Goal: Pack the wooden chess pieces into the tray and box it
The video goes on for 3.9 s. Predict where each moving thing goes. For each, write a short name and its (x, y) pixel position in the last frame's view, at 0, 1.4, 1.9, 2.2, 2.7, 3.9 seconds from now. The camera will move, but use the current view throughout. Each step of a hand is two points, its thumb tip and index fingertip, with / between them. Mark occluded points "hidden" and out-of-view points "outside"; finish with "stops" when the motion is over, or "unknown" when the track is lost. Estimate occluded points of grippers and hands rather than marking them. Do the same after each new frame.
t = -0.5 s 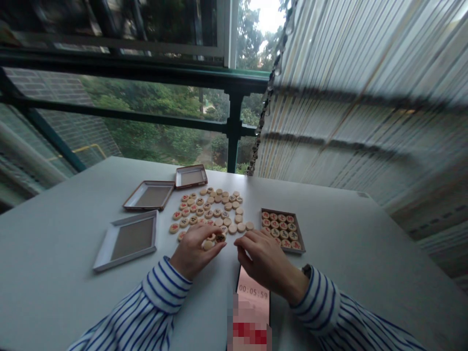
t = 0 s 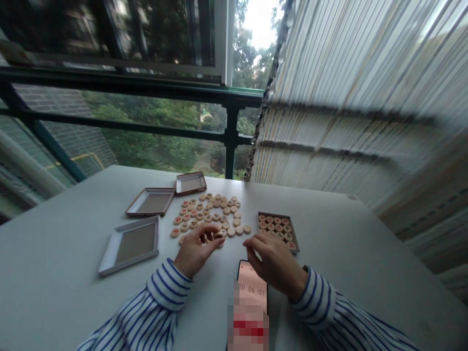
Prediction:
round wooden chess piece: (221, 234) (258, 230) (265, 229) (270, 231) (273, 234) (298, 238)
left hand: (222, 239)/(218, 232) (258, 229)/(256, 228) (264, 226)/(264, 227) (268, 228)/(267, 228) (270, 232)/(269, 229) (262, 242)/(266, 239)
right hand: (249, 249)/(244, 248) (276, 244)/(270, 239) (278, 241)/(273, 238) (278, 239)/(274, 231) (274, 243)/(272, 230) (299, 245)/(296, 236)

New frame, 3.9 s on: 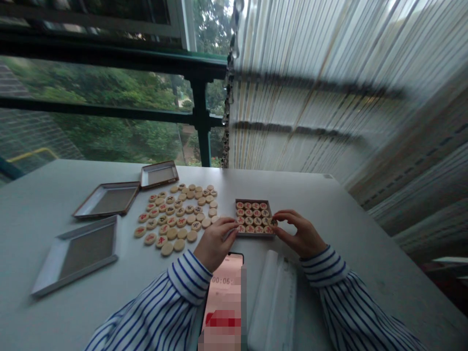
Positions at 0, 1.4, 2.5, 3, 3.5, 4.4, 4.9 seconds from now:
left hand: (237, 230)/(242, 226) (237, 233)/(241, 228) (238, 234)/(241, 228) (238, 233)/(240, 228) (235, 231)/(238, 226) (202, 230)/(203, 219) (202, 231)/(203, 219)
right hand: (275, 228)/(273, 219) (270, 232)/(269, 225) (272, 231)/(268, 224) (272, 231)/(268, 224) (274, 226)/(272, 220) (243, 212)/(240, 209) (214, 220)/(210, 218)

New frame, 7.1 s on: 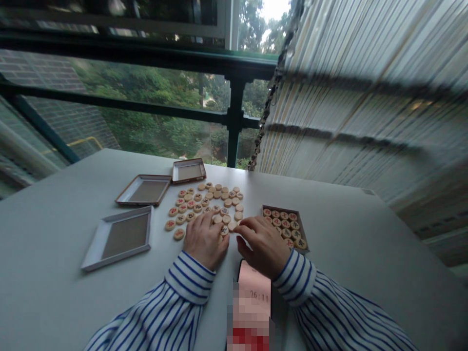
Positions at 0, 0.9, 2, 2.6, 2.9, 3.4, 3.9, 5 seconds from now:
round wooden chess piece: (224, 230) (225, 228) (232, 228) (239, 231) (243, 229) (255, 228) (274, 220) (273, 224)
left hand: (226, 233)/(225, 224) (227, 230)/(225, 223) (235, 231)/(234, 223) (242, 235)/(241, 227) (246, 234)/(244, 226) (257, 231)/(256, 223) (278, 223)/(274, 215) (276, 236)/(273, 225)
right hand: (241, 238)/(234, 232) (242, 237)/(235, 231) (258, 224)/(252, 219) (276, 222)/(270, 216) (279, 224)/(273, 218) (289, 222)/(282, 217) (296, 221)/(288, 214) (279, 229)/(272, 228)

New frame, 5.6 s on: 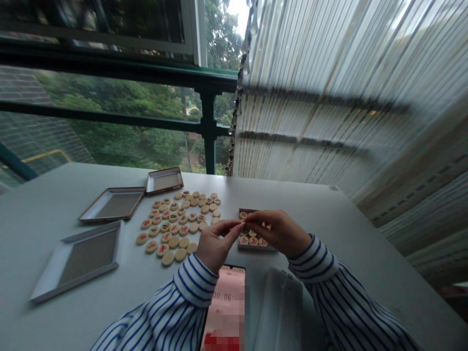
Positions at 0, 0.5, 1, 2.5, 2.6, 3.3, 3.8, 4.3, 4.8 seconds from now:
round wooden chess piece: (244, 223) (242, 225) (254, 224) (263, 236) (263, 237) (262, 237) (263, 238) stops
left hand: (241, 226)/(241, 224) (240, 225)/(240, 224) (237, 229)/(237, 226) (238, 238)/(241, 232) (238, 237)/(241, 231) (239, 238)/(241, 232) (239, 238)/(241, 232) (237, 234)/(239, 229) (221, 219)/(219, 215)
right hand: (249, 225)/(243, 225) (244, 233)/(242, 224) (254, 230)/(250, 223) (263, 243)/(262, 237) (264, 243)/(262, 237) (267, 242)/(263, 241) (265, 243)/(263, 241) (268, 234)/(267, 231) (270, 214)/(270, 216)

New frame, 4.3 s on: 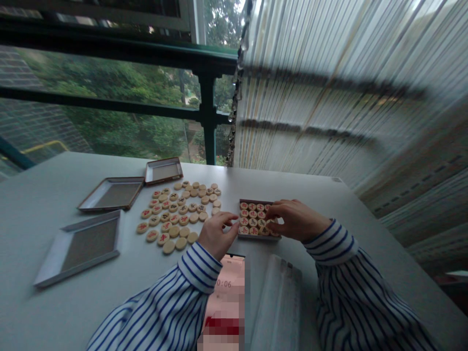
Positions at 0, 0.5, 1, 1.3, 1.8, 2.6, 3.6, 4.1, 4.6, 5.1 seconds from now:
round wooden chess piece: hidden hidden hidden hidden hidden hidden hidden (183, 203) (193, 211) (199, 210)
left hand: (238, 224)/(239, 219) (221, 209)/(220, 205) (189, 201)/(187, 197) (169, 200)/(168, 197) (161, 202)/(163, 199) (175, 212)/(176, 204) (175, 209)/(178, 201) (180, 206)/(182, 199) (190, 211)/(194, 206) (195, 207)/(199, 202)
right hand: (269, 224)/(268, 222) (272, 204)/(271, 207) (271, 199)/(268, 201) (267, 201)/(264, 202) (249, 206)/(245, 203) (191, 207)/(192, 202) (188, 204)/(189, 199) (188, 208)/(188, 201) (190, 215)/(193, 208) (205, 217)/(204, 205)

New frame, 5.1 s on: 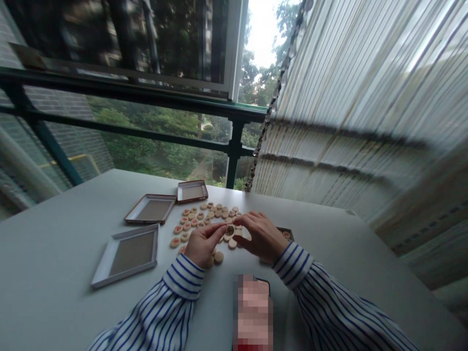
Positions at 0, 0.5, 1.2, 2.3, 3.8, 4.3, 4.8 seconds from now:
round wooden chess piece: (230, 230) (242, 218) (261, 215) (269, 227) (276, 246) (274, 249) (274, 250)
left hand: (228, 228)/(229, 224) (241, 216)/(242, 212) (259, 212)/(260, 211) (272, 229)/(271, 227) (263, 244)/(266, 243) (264, 247)/(267, 245) (262, 248)/(266, 245)
right hand: (235, 238)/(234, 226) (252, 231)/(250, 217) (264, 227)/(262, 214) (272, 237)/(270, 228) (279, 251)/(280, 248) (276, 254)/(280, 253) (277, 255)/(279, 254)

